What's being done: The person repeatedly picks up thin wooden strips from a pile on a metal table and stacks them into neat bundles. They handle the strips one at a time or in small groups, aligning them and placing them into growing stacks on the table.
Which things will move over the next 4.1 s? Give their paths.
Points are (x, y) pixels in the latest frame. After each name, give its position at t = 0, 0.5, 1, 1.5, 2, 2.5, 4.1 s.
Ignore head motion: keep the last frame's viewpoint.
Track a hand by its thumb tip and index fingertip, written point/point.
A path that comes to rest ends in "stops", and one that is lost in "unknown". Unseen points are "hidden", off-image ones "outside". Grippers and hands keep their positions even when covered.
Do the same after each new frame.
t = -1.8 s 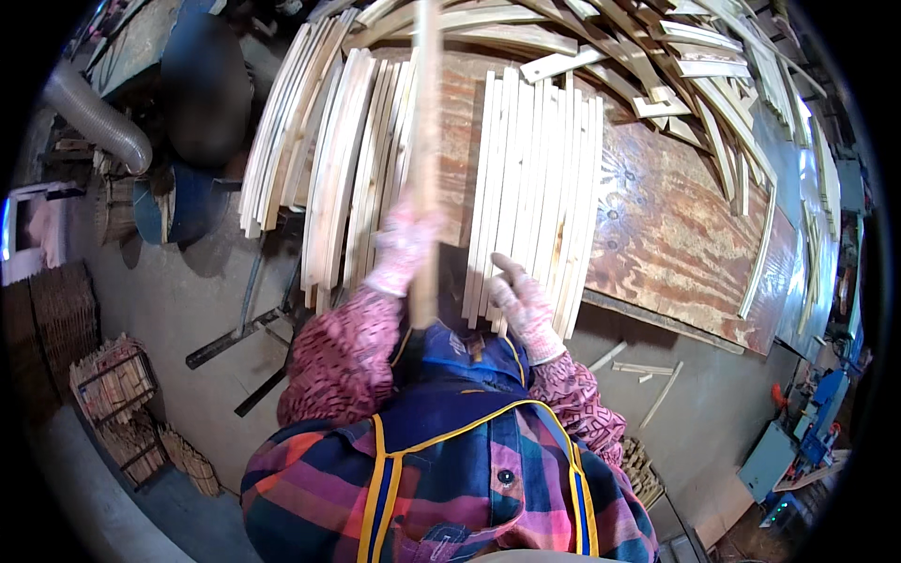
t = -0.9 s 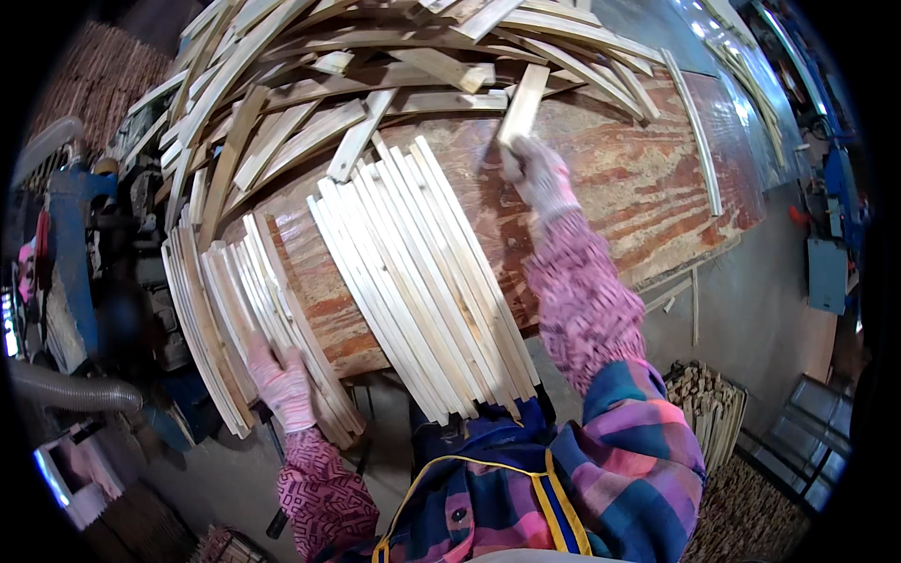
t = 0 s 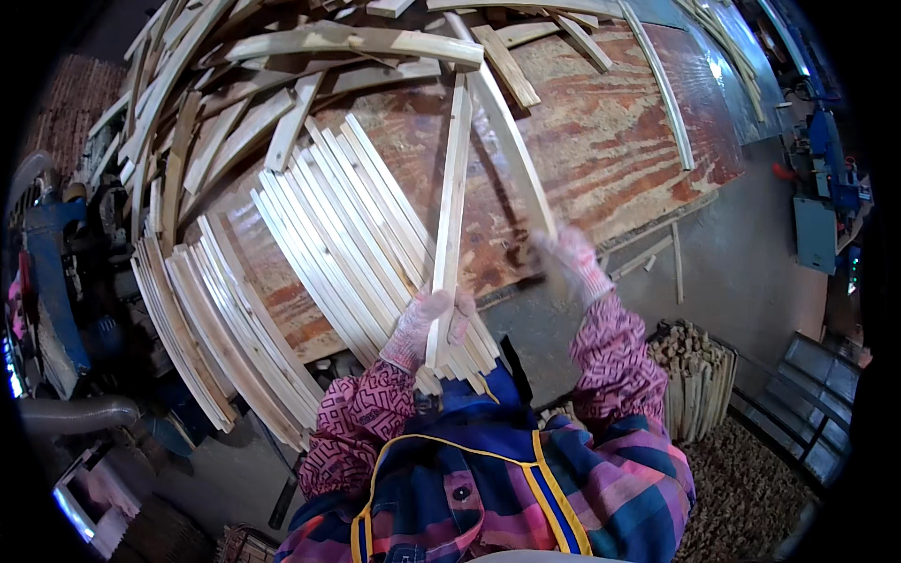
pale wooden strip: (450, 218) (481, 265) (425, 253) hidden hidden hidden hidden
pale wooden strip: (517, 152) (498, 257) (446, 213) (435, 224) hidden hidden hidden
tan wooden strip: (504, 65) (504, 65) (504, 65) (498, 50) (537, 219) (266, 289) (277, 321)
pale wooden strip: hidden hidden hidden (515, 33) (515, 33) (509, 32) (558, 243)
left hand: (446, 294)/(463, 285) (501, 354)/(495, 315) (462, 345)/(453, 334) (412, 334)/(403, 315) (491, 297)/(491, 253) (301, 356)/(282, 350) (522, 277)/(515, 268)
right hand: (537, 233)/(539, 216) (499, 326)/(500, 303) (475, 288)/(491, 246) (500, 82)/(530, 74) (601, 328)/(616, 304) (486, 52)/(529, 54) (559, 226)/(557, 212)

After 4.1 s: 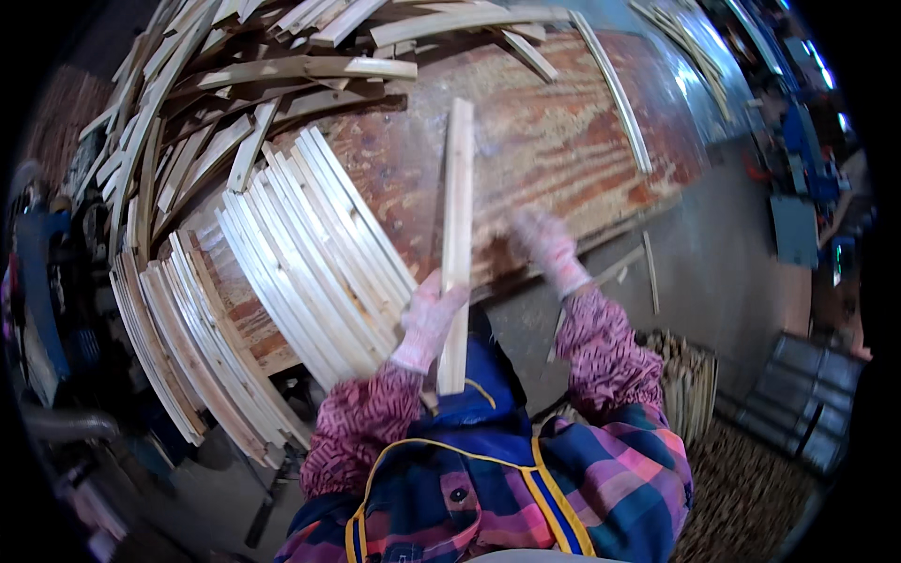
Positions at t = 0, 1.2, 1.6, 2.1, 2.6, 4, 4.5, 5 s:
pale wooden strip: (456, 242) (576, 139) (502, 166) (529, 247) (497, 295) hidden hidden hidden
pair of wooden strips: hidden (494, 102) (536, 123) (531, 247) (485, 260) (391, 225) (385, 212) hidden
pale wooden strip: hidden hidden hidden (557, 111) (557, 111) (513, 88) (482, 159) (439, 201)
left hand: (464, 289)/(460, 281) (549, 223)/(543, 220) (491, 261)/(506, 262) (529, 281)/(496, 258) (520, 294)/(495, 278) (457, 292)/(422, 261) (512, 232)/(512, 227) (462, 313)/(458, 313)
right hand: (506, 239)/(505, 226) (513, 116)/(521, 76) (576, 179)/(564, 172) (547, 296)/(541, 299) (480, 250)/(489, 233) (494, 143)/(503, 119) (514, 88)/(522, 78) (514, 102)/(536, 68)

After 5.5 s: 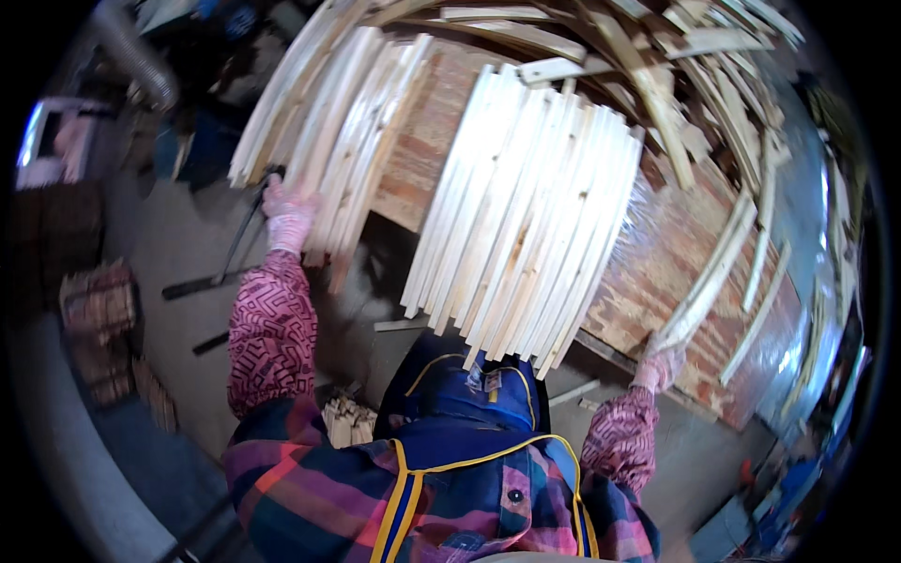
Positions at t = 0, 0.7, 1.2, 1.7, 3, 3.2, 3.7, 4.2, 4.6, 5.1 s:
knotty wooden strip: (711, 274) (691, 324) (658, 309) (656, 302) (613, 286) (603, 286) hidden hidden hidden hidden
curved wooden strip: hidden (725, 243) (719, 280) (702, 317) (628, 294) (635, 277) (699, 326) (526, 211) (393, 224) (385, 140)
long pale wooden strip: hidden hidden hidden (610, 106) (556, 140) (530, 211) (530, 211) (530, 211) (534, 205) (615, 265)
left hand: (314, 202)/(287, 180) (341, 163)/(323, 126) (611, 341)/(609, 327) (606, 344)/(610, 321) (600, 183)/(601, 161) (600, 219)/(604, 199) (592, 331)/(624, 322) (458, 266)/(458, 249) (383, 254)/(383, 238) (370, 193)/(356, 153)
right hand: (654, 332)/(683, 339) (628, 366)/(625, 358) (653, 337)/(674, 340) (649, 372)/(650, 350) (574, 384)/(579, 361) (582, 363)/(583, 351) (650, 435)/(666, 415) (671, 265)/(698, 241) (566, 244)/(586, 212) (609, 354)/(641, 339)

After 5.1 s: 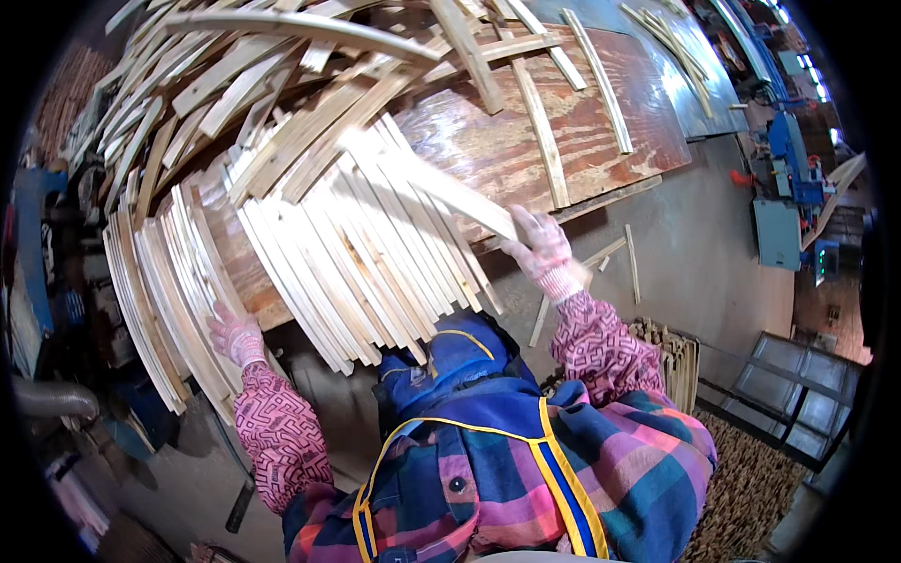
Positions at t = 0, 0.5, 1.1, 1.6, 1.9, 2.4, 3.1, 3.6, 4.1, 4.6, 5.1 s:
tan curved wooden strip: (539, 120) (531, 101) (639, 126) (645, 114) stops
long pale wooden strip: (434, 183) (483, 169) stops
curved wooden strip: hidden hidden (427, 65) (425, 57) (453, 68) (408, 115) (318, 117) (388, 115) (376, 140) (329, 138) (347, 66)
small bunch of wooden strips: hidden hidden hidden (356, 66) (372, 36) (407, 150) (319, 141) (298, 236) (267, 229) (267, 214) (257, 115)
left hand: (247, 321)/(212, 306) (397, 257)/(357, 226) (460, 229)/(450, 197) (437, 218)/(418, 199) (412, 127)/(359, 106) (453, 262)/(424, 230) (396, 209)/(372, 205) (364, 334)/(320, 304) (333, 305)/(309, 278) (335, 284)/(309, 253) (300, 143)/(307, 141)
right hand: (500, 243)/(512, 207) (528, 171)/(547, 158) (623, 184)/(641, 172) (487, 147)/(487, 114) (508, 185)/(495, 162) (441, 211)/(433, 191) (382, 217)/(381, 167) (480, 225)/(466, 213) (532, 220)/(508, 239) (450, 239)/(444, 252) (357, 72)/(360, 86)

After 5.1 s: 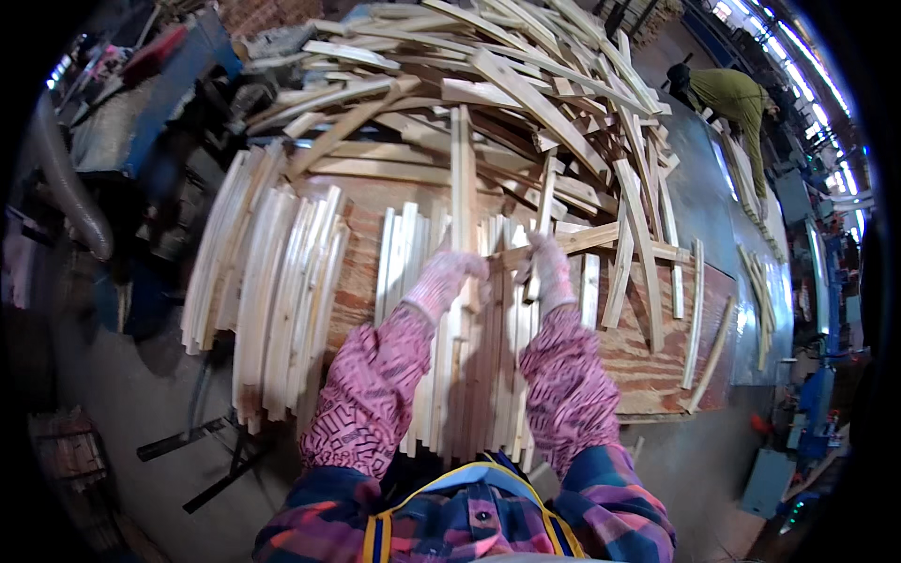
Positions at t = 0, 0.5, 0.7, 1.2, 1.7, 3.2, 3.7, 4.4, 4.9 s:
long pale wooden strip: (588, 303) (588, 303) (588, 303) (588, 303) (588, 303) (588, 303) (588, 303) (594, 368) (589, 366)
curved wooden strip: (542, 225) (561, 299) (552, 297) (568, 265) hidden hidden hidden hidden hidden
small bunch of wooden strips: (462, 218) (400, 313) (392, 311) (424, 264) (474, 352) (440, 403) (428, 377) (558, 372) (552, 353)
tan wooden strip: (570, 242) (570, 242) (570, 242) (570, 242) (570, 242) (502, 420) (470, 405) (605, 388) (595, 367)
left hand: (478, 265)/(478, 264) (417, 365)/(421, 366) (408, 368)/(412, 367) (432, 306)/(429, 306) (473, 425)/(464, 396) (422, 414)/(453, 405) (447, 400)/(399, 373) (561, 417)/(527, 379) (550, 383)/(535, 352)
right hand: (540, 229)/(534, 240) (565, 342)/(550, 356) (555, 337)/(547, 354) (558, 304)/(552, 317) (546, 296)/(549, 297) (484, 422)/(472, 418) (462, 418)/(459, 413) (554, 414)/(587, 389) (546, 424)/(567, 394)

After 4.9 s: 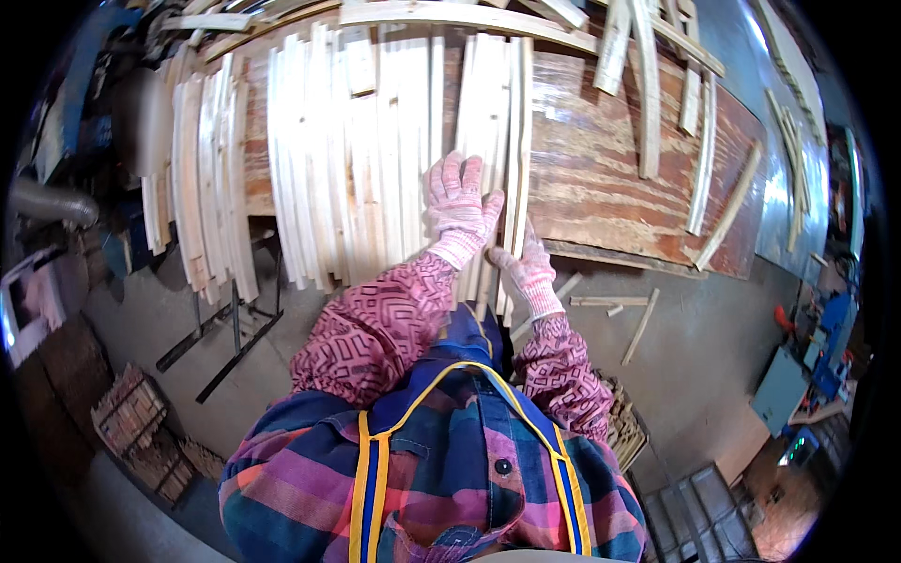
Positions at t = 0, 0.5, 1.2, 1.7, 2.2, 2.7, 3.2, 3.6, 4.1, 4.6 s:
small bunch of wooden strips: (479, 155) (481, 180) hidden hidden hidden hidden hidden hidden hidden hidden
wide row of aligned wooden strips: (355, 158) (367, 188) (504, 173) (486, 155) stops
curved wooden strip: (648, 91) (648, 91) (645, 180) (397, 179) (173, 147) (167, 129) hidden hidden hidden hidden
flat pale wooden strip: hidden hidden (362, 25) (362, 25) (362, 25) (362, 25) outside (311, 92) (453, 146) (374, 160)
long curved wooden strip: (472, 18) (472, 18) (472, 18) (472, 18) (472, 18) (472, 18) (480, 16) outside (470, 139) (467, 188)
left hand: (495, 197)/(470, 157) (298, 169)/(282, 180) (417, 193)/(391, 181) (377, 181)/(374, 168) (178, 166)/(165, 158) (180, 143)/(159, 127) (377, 71)/(343, 39) (317, 197)/(342, 197) (466, 245)/(447, 209) (377, 262)/(368, 241)
right hand: (496, 253)/(529, 216) (493, 228)/(528, 192) (610, 274)/(611, 273) (485, 196)/(487, 154) (384, 218)/(400, 191) (500, 203)/(518, 189) (470, 28)/(460, 1) outside (472, 82)/(499, 76) (626, 85)/(644, 90)

